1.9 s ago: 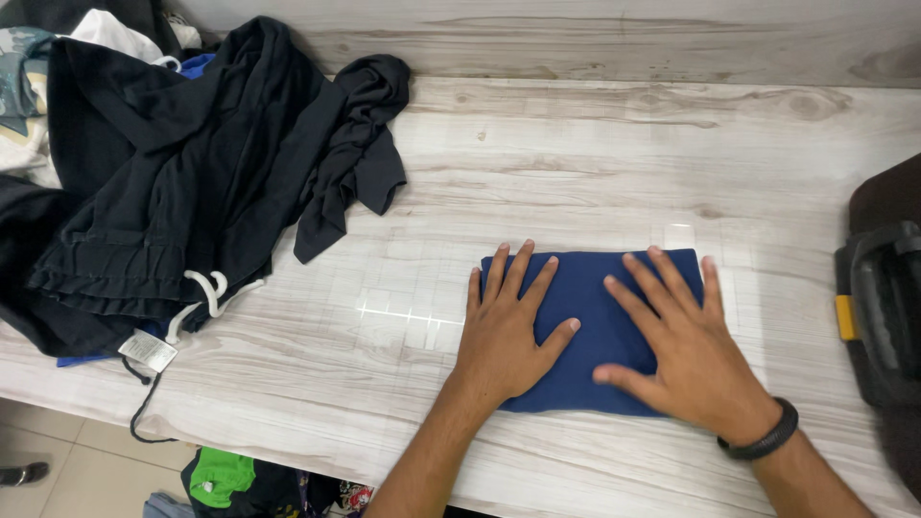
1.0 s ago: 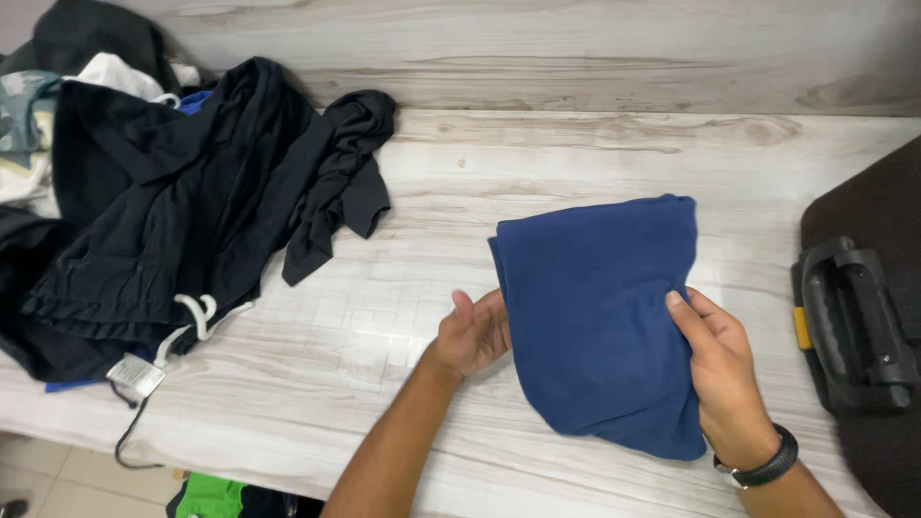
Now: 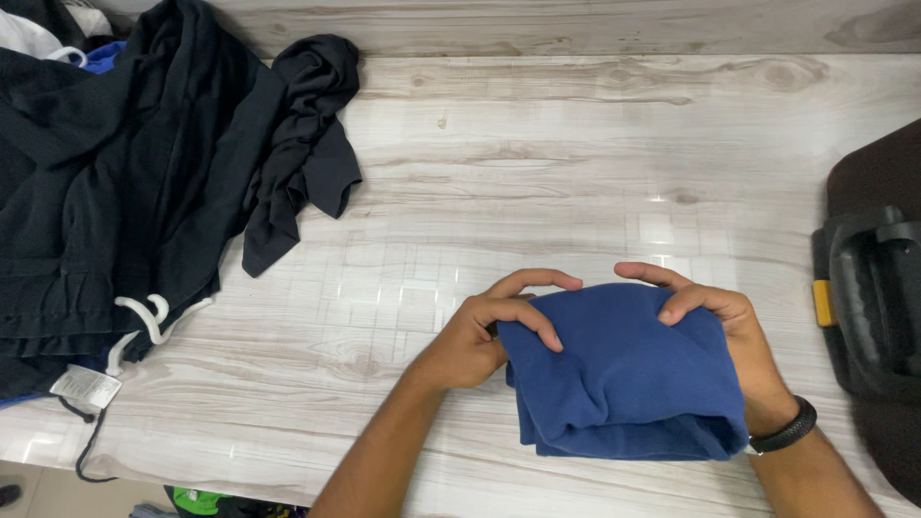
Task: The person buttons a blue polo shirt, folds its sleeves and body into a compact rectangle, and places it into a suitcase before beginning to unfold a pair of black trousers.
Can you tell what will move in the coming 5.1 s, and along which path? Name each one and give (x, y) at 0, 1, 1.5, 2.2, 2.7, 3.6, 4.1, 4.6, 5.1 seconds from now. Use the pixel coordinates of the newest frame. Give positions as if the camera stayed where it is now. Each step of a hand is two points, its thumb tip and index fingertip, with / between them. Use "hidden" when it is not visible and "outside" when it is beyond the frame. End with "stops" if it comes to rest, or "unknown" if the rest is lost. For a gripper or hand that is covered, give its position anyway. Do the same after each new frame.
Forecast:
navy blue polo shirt: (626, 371) (574, 353) (631, 324) outside outside outside outside hidden hidden
left hand: (528, 349)/(559, 348) (555, 381)/(529, 271) (595, 367)/(557, 256) outside outside outside outside (466, 200)/(448, 161) (274, 226)/(205, 200)
right hand: (659, 335)/(659, 325) (584, 402)/(578, 321) (864, 341)/(680, 254) outside outside outside outside (902, 234)/outside (502, 307)/(483, 252)

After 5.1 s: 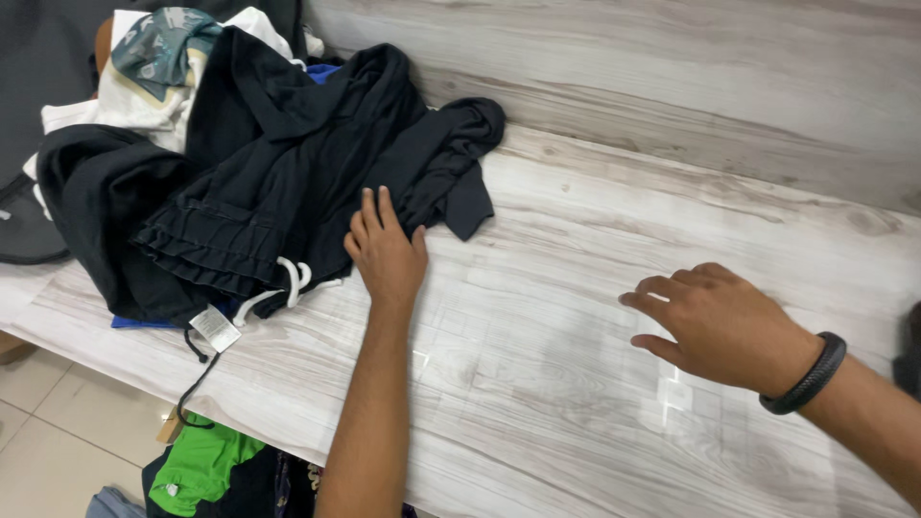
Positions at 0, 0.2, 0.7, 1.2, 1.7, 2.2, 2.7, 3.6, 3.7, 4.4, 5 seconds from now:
black trousers with white drawstring: (281, 176) (281, 176) (281, 176) (283, 146) (542, 261) (561, 293) (586, 216) (599, 301) (595, 310) (622, 299) (592, 365)
left hand: (421, 230)/(382, 194) (402, 221)/(392, 202) (420, 217)/(400, 199) (443, 216)/(404, 193) (450, 242)/(432, 212) (440, 258)/(425, 227) (441, 271)/(435, 241) (293, 293)/(240, 255) (294, 301)/(285, 270) (214, 370)/(212, 363) (421, 336)/(395, 277)
right hand: (634, 344)/(620, 297) (546, 302)/(532, 258) (308, 251)/(252, 212) (344, 107)/(313, 79) (643, 218)/(635, 148) (657, 432)/(650, 347) (739, 342)/(714, 303) (835, 427)/(808, 413) (827, 434)/(800, 417) (790, 469)/(781, 445) (640, 413)/(643, 346)

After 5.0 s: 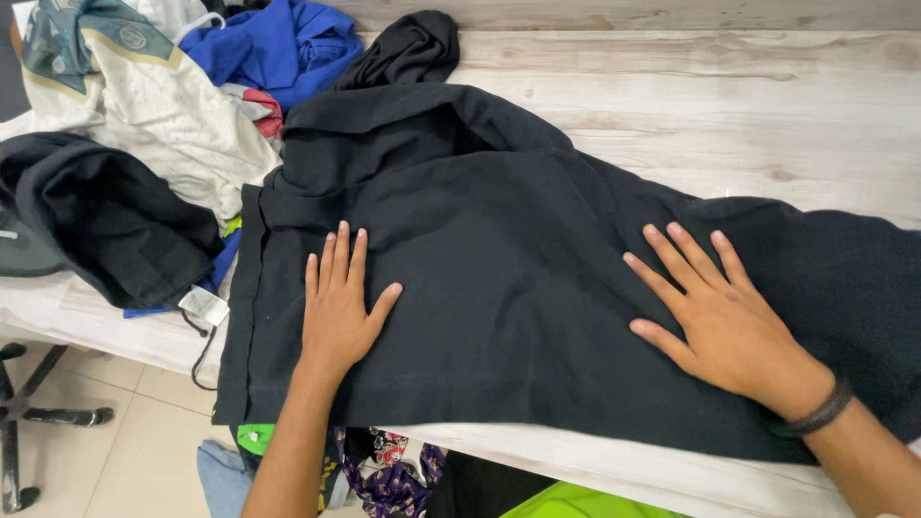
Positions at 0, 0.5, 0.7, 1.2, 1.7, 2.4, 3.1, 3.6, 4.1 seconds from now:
black trousers with white drawstring: (561, 288) (561, 288) (569, 293) (601, 268) (628, 277) (625, 256) (556, 283) (567, 293) (589, 284)
left hand: (397, 289)/(357, 234) (406, 311)/(359, 251) (406, 321)/(360, 265) (359, 161)/(318, 89) (385, 168)/(423, 90) outside (191, 253)/(173, 256) (234, 276)/(223, 244) (309, 201)/(296, 151)
right hand: (631, 327)/(627, 255) (498, 118)/(531, 59) (480, 135)/(488, 110) (529, 75)/(528, 64) (569, 68)/(554, 46) (634, 118)/(626, 85) (633, 110)/(619, 68) (573, 221)/(569, 219) (657, 198)/(667, 191)

